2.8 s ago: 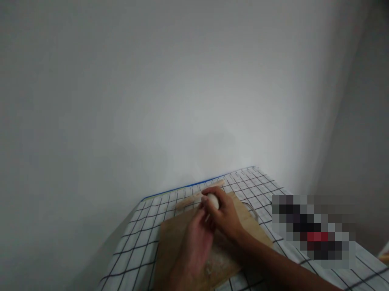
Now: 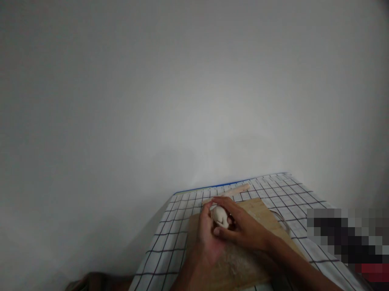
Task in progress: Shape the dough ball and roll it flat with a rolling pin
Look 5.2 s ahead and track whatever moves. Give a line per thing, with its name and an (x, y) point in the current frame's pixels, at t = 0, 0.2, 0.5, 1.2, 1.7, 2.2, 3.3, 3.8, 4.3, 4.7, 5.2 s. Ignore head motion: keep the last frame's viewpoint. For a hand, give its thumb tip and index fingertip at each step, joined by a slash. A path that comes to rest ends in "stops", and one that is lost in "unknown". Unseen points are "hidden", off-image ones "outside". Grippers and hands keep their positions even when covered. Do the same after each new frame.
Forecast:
white dough ball: (220, 216) (223, 214) (224, 210) (220, 210) (229, 214) (225, 210) (225, 220) (223, 221) (223, 221) (222, 215) (224, 228)
left hand: (218, 201)/(222, 207) (221, 199)/(227, 203) (230, 206)/(230, 203) (214, 197)/(226, 211) (222, 202)/(235, 209) (219, 200)/(233, 203) (224, 204)/(229, 212) (218, 203)/(225, 210) (221, 204)/(225, 213) (237, 216)/(232, 211) (232, 209)/(236, 221)
right hand: (218, 232)/(212, 203) (222, 233)/(216, 202) (221, 223)/(218, 207) (219, 218)/(216, 205) (225, 210)/(219, 207) (225, 210)/(223, 189) (223, 208)/(218, 199) (226, 207)/(217, 197) (224, 212)/(216, 205) (219, 213)/(217, 210) (221, 216)/(221, 219)

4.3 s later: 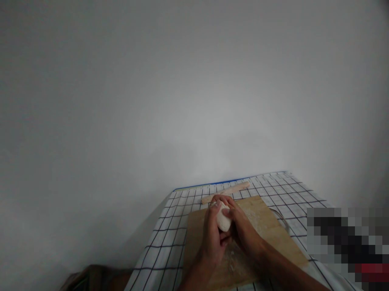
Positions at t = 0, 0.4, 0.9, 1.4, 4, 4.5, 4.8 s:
white dough ball: (223, 218) (222, 212) (225, 225) (227, 215) (224, 223) (233, 214) (247, 201)
left hand: (221, 201)/(225, 210) (237, 213)/(232, 209) (232, 207)/(236, 218) (226, 211)/(234, 215) (220, 205)/(226, 208) (215, 197)/(234, 193) (210, 194)/(218, 186)
right hand: (224, 209)/(216, 202) (220, 211)/(217, 207) (222, 213)/(221, 216) (217, 214)/(219, 198) (219, 214)/(215, 202) (222, 212)/(220, 205) (233, 191)/(237, 202)

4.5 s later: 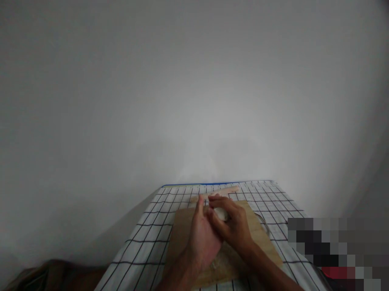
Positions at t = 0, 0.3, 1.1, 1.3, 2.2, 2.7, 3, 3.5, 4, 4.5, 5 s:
white dough ball: (221, 214) (235, 204) (203, 207) (203, 213) (218, 214) (220, 219) (217, 211) (220, 217) (236, 213) (240, 205) (227, 209)
left hand: (206, 196)/(224, 194) (201, 193)/(209, 187) (211, 200)/(210, 198) (206, 194)/(207, 204) (228, 219)/(224, 205) (227, 226)/(227, 212) (230, 214)/(226, 208) (226, 209)/(218, 192) (212, 198)/(219, 199) (217, 258)/(218, 251) (222, 212)/(222, 212)
right hand: (211, 211)/(210, 205) (224, 193)/(226, 204) (223, 193)/(210, 194) (222, 195)/(215, 196) (230, 190)/(225, 194) (225, 194)/(222, 199) (230, 191)/(218, 196) (226, 192)/(209, 203) (238, 186)/(234, 204) (243, 187)/(239, 196) (231, 190)/(227, 198)

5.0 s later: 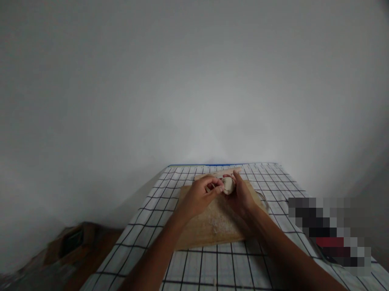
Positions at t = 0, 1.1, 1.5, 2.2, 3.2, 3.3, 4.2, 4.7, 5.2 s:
white dough ball: (228, 186) (226, 185) (222, 191) (225, 188) (220, 186) (219, 181) (216, 180) (217, 181) (210, 180)
left hand: (223, 187)/(223, 188) (221, 186)/(225, 185) (221, 189)/(222, 183) (223, 193)/(228, 191) (221, 184)/(226, 180) (218, 181)/(220, 172) (213, 174)/(216, 173) (212, 174)/(215, 172) (204, 170)/(211, 175)
right hand: (233, 169)/(229, 176) (227, 174)/(222, 177) (221, 178)/(218, 180) (225, 175)/(222, 180) (224, 172)/(212, 176) (226, 170)/(213, 173) (214, 182)/(213, 173) (215, 180)/(217, 173) (218, 176)/(215, 175)

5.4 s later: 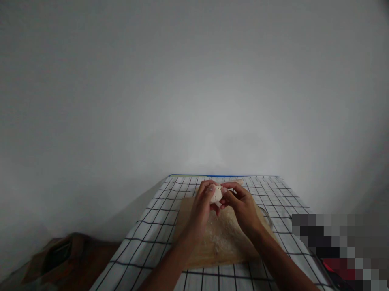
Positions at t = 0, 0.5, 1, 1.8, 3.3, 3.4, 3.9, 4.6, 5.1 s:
white dough ball: (216, 194) (213, 196) (216, 195) (212, 197) (218, 206) (218, 206) (216, 215) (216, 206) (215, 208)
left hand: (212, 185)/(217, 187) (212, 185)/(214, 191) (214, 187)/(217, 190) (211, 187)/(213, 190) (216, 197)/(221, 203) (216, 197)/(221, 203) (215, 193)/(224, 195) (210, 188)/(222, 202) (207, 187)/(221, 195)
right hand: (223, 189)/(221, 189) (218, 196)/(219, 192) (220, 193)/(220, 192) (221, 192)/(219, 189) (212, 200)/(212, 192) (212, 200)/(211, 193) (214, 197)/(208, 196) (211, 201)/(211, 197) (219, 194)/(211, 198)

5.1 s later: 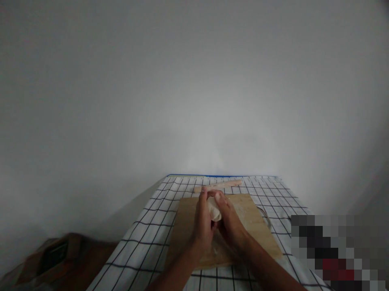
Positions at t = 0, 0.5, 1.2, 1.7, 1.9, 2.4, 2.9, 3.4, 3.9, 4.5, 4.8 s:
white dough ball: (214, 209) (218, 214) (214, 203) (212, 206) (211, 206) (213, 211) (216, 217) (216, 210) (213, 200) (216, 207) (213, 209)
left hand: (205, 188)/(220, 196) (225, 195)/(227, 201) (205, 185)/(222, 201) (225, 197)/(225, 203) (224, 195)/(223, 205) (216, 191)/(224, 198) (218, 192)/(226, 208) (213, 189)/(220, 197) (209, 184)/(221, 188) (212, 190)/(218, 205) (208, 187)/(220, 208)
right hand: (217, 195)/(210, 199) (215, 198)/(214, 201) (212, 204)/(209, 195) (215, 200)/(210, 195) (213, 199)/(208, 195) (216, 204)/(208, 190) (213, 201)/(209, 196) (215, 193)/(209, 191) (208, 208)/(216, 181) (207, 213)/(208, 187) (210, 210)/(207, 188)

